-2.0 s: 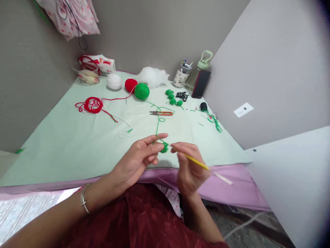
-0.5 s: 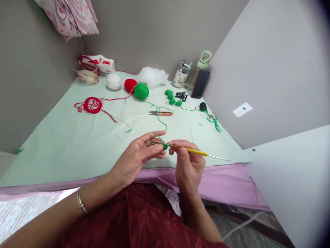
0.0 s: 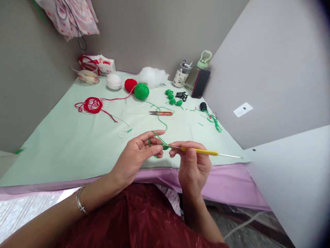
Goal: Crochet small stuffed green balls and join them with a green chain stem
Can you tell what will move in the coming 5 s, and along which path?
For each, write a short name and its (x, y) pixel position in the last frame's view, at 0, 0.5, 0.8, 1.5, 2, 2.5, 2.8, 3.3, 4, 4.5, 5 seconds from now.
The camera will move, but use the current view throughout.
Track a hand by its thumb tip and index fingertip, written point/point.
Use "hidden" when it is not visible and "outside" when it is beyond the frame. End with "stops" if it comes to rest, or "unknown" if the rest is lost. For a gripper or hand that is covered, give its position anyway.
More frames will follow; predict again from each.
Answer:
yellow-handled crochet hook: (200, 151) (202, 161) (201, 161) (197, 176) (178, 180) (197, 150) (198, 148) (194, 149) (199, 151) (202, 158) (206, 160)
right hand: (189, 148)/(181, 145) (186, 155)/(179, 150) (184, 155)/(176, 151) (178, 160)/(174, 154) (166, 158)/(163, 152) (185, 145)/(179, 144) (188, 145)/(181, 144) (183, 146)/(177, 144) (187, 147)/(178, 145) (187, 153)/(179, 149) (190, 154)/(182, 151)

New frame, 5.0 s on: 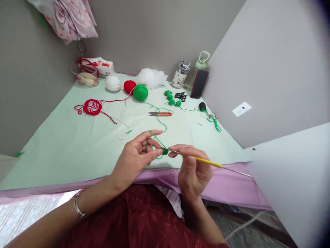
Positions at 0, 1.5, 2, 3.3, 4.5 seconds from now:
yellow-handled crochet hook: (204, 161) (179, 186) (171, 178) (189, 143) (171, 143)
green crochet ball with chain stem: (164, 151) (159, 145) (162, 147) (162, 154) (151, 148)
left hand: (165, 148)/(163, 132) (161, 145)/(157, 128) (165, 147)/(164, 132) (166, 153)/(170, 137) (155, 153)/(153, 130)
right hand: (189, 155)/(180, 152) (165, 164)/(162, 157) (164, 158)/(160, 153) (186, 140)/(179, 144) (153, 143)/(159, 142)

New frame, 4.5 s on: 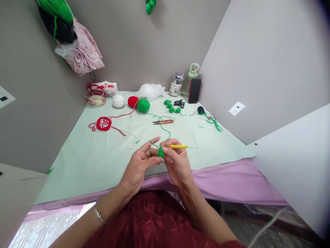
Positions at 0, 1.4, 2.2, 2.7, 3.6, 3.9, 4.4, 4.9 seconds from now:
yellow-handled crochet hook: (176, 146) (183, 151) (182, 148) (191, 148) (178, 164) (190, 147) (186, 147) (195, 145)
left hand: (165, 156)/(160, 138) (163, 147)/(155, 130) (165, 151)/(162, 135) (162, 150)/(165, 140) (167, 149)/(163, 137) (163, 147)/(158, 134) (168, 151)/(165, 136) (163, 146)/(161, 135)
right hand: (162, 148)/(166, 146) (170, 148)/(164, 147) (169, 147)/(164, 146) (179, 146)/(174, 146) (166, 154)/(160, 150) (175, 147)/(168, 146) (174, 145)/(168, 145) (179, 145)/(173, 143)

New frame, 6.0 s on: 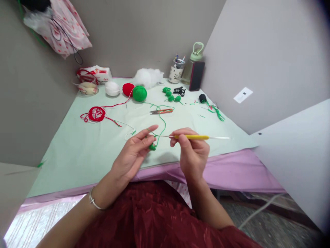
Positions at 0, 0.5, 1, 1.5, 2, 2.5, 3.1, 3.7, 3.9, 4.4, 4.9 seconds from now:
yellow-handled crochet hook: (194, 137) (187, 135) (178, 149) (182, 138) (176, 153) (190, 142) (193, 143) (188, 145) (188, 142) (194, 137) (166, 163)
green crochet ball with chain stem: (153, 147) (156, 149) (158, 151) (156, 151) stops
left hand: (159, 138)/(159, 127) (160, 140)/(159, 128) (161, 142)/(162, 129) (162, 142)/(160, 128) (161, 140)/(159, 128) (161, 140)/(160, 132) (159, 140)/(155, 137) (161, 141)/(158, 130) (162, 142)/(157, 126) (159, 141)/(159, 128) (159, 141)/(159, 129)
right hand: (177, 136)/(169, 135) (175, 133)/(169, 134) (164, 145)/(157, 139) (166, 137)/(160, 138) (161, 145)/(154, 139) (173, 138)/(167, 135) (175, 140)/(170, 139) (171, 142)/(166, 139) (173, 139)/(167, 139) (181, 136)/(174, 137) (160, 147)/(152, 143)

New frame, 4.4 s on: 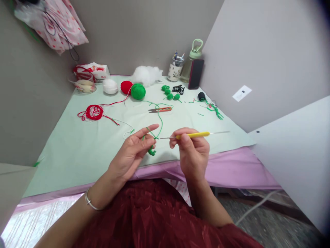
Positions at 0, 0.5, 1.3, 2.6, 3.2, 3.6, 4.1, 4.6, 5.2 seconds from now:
yellow-handled crochet hook: (194, 135) (165, 161) (181, 136) (180, 136) (186, 132) (184, 141) (181, 135) (194, 135) (179, 135)
right hand: (180, 134)/(173, 135) (159, 145)/(151, 141) (167, 135)/(161, 135) (165, 136)/(158, 135) (174, 132)/(169, 133) (167, 139)/(162, 138) (171, 134)/(163, 134) (178, 135)/(169, 132) (168, 133)/(161, 134)

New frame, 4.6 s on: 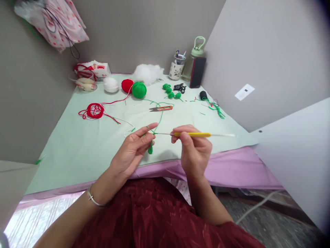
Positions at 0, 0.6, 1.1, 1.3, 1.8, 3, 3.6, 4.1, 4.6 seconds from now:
yellow-handled crochet hook: (195, 134) (181, 134) (192, 129) (172, 155) (184, 135) (183, 115) (152, 83) (153, 101) (145, 97)
green crochet ball with chain stem: (150, 149) (155, 149) (151, 150) (155, 148) (154, 147) (162, 130) (145, 113) (142, 121) (137, 119)
left hand: (159, 135)/(158, 125) (162, 140)/(160, 123) (158, 136)/(160, 125) (162, 137)/(158, 120) (163, 137)/(162, 124) (161, 121)/(160, 121) (146, 92)/(146, 99) (145, 105)/(143, 107) (138, 103)/(136, 107)
right hand: (179, 133)/(171, 131) (170, 132)/(162, 133) (182, 128)/(175, 130) (162, 143)/(156, 139) (168, 134)/(160, 132) (175, 111)/(169, 114) (159, 103)/(156, 102) (171, 86)/(173, 82) unknown

